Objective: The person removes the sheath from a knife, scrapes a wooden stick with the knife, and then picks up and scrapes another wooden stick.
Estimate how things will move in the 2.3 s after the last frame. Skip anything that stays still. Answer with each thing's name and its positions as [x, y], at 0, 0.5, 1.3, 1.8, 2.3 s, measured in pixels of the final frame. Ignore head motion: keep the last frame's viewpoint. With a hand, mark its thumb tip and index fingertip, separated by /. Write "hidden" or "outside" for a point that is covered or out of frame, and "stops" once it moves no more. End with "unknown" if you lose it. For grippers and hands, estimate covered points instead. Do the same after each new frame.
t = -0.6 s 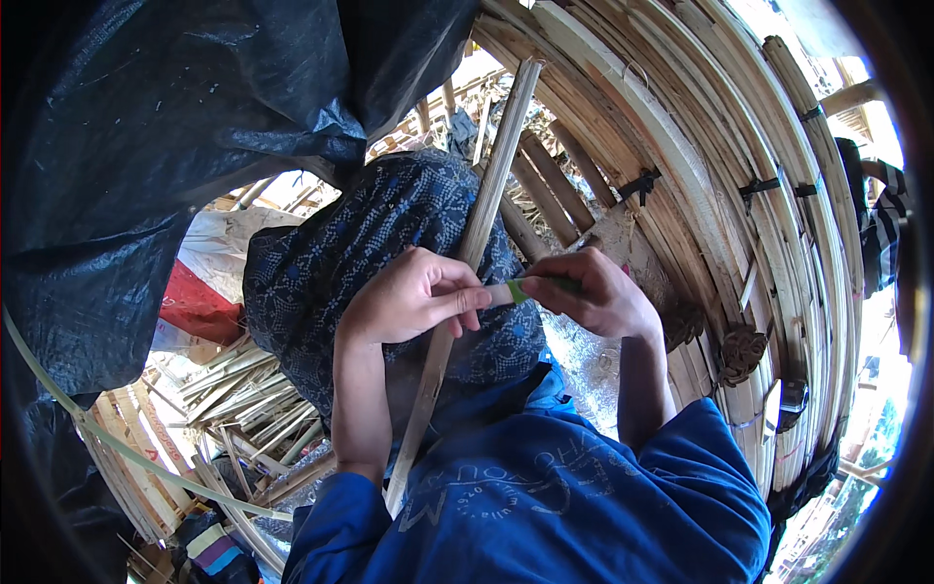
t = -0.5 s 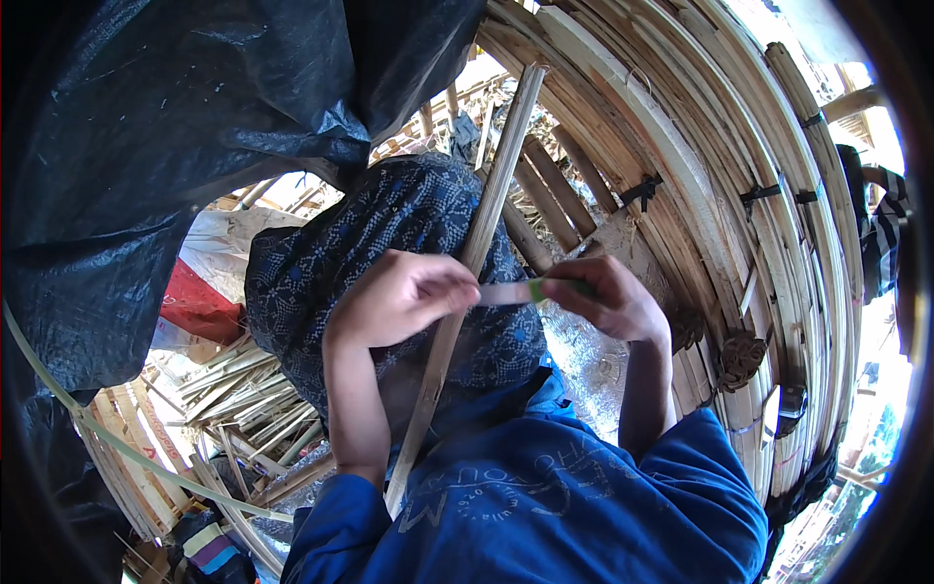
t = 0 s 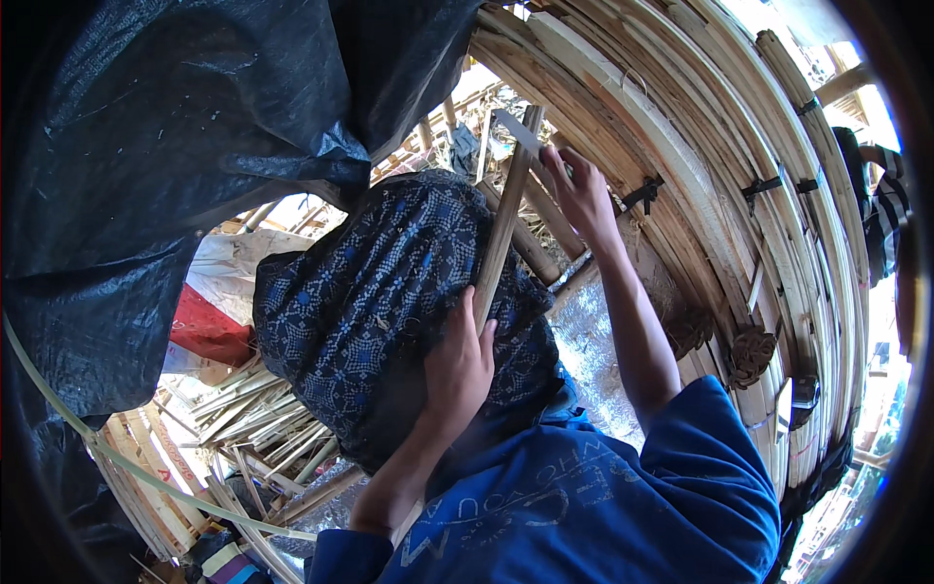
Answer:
knife with green handle: [536, 147] [533, 146] [525, 147] [542, 129] [530, 127]
right hand: [544, 153]/[550, 167] [537, 145]/[554, 176] [535, 149]/[543, 166] [544, 131]/[558, 150] [533, 124]/[554, 148]

